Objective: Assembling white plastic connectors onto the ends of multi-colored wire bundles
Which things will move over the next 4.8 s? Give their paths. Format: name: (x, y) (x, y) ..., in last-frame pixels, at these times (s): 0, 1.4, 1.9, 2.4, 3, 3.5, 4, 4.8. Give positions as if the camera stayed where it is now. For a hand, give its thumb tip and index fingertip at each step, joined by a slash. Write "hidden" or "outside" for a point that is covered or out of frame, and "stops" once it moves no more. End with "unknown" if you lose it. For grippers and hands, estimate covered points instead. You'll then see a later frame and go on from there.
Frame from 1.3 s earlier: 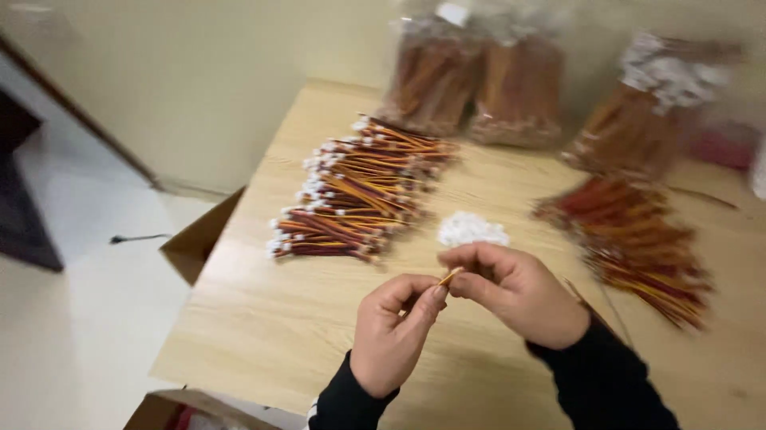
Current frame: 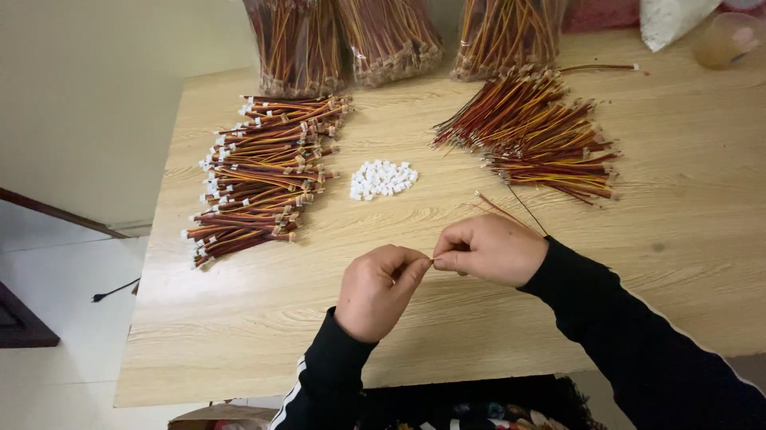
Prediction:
red, orange and brown wire bundle: (432, 260) (431, 236) (441, 232) (445, 255) (445, 263) stops
left hand: (423, 261)/(425, 263) (367, 206)/(360, 197) (382, 208)/(377, 202) (421, 256)/(426, 242) (422, 262)/(428, 250) stops
right hand: (438, 261)/(439, 265) (443, 238)/(440, 241) (449, 234)/(449, 238) (458, 256)/(458, 264) (459, 265)/(461, 273) stops

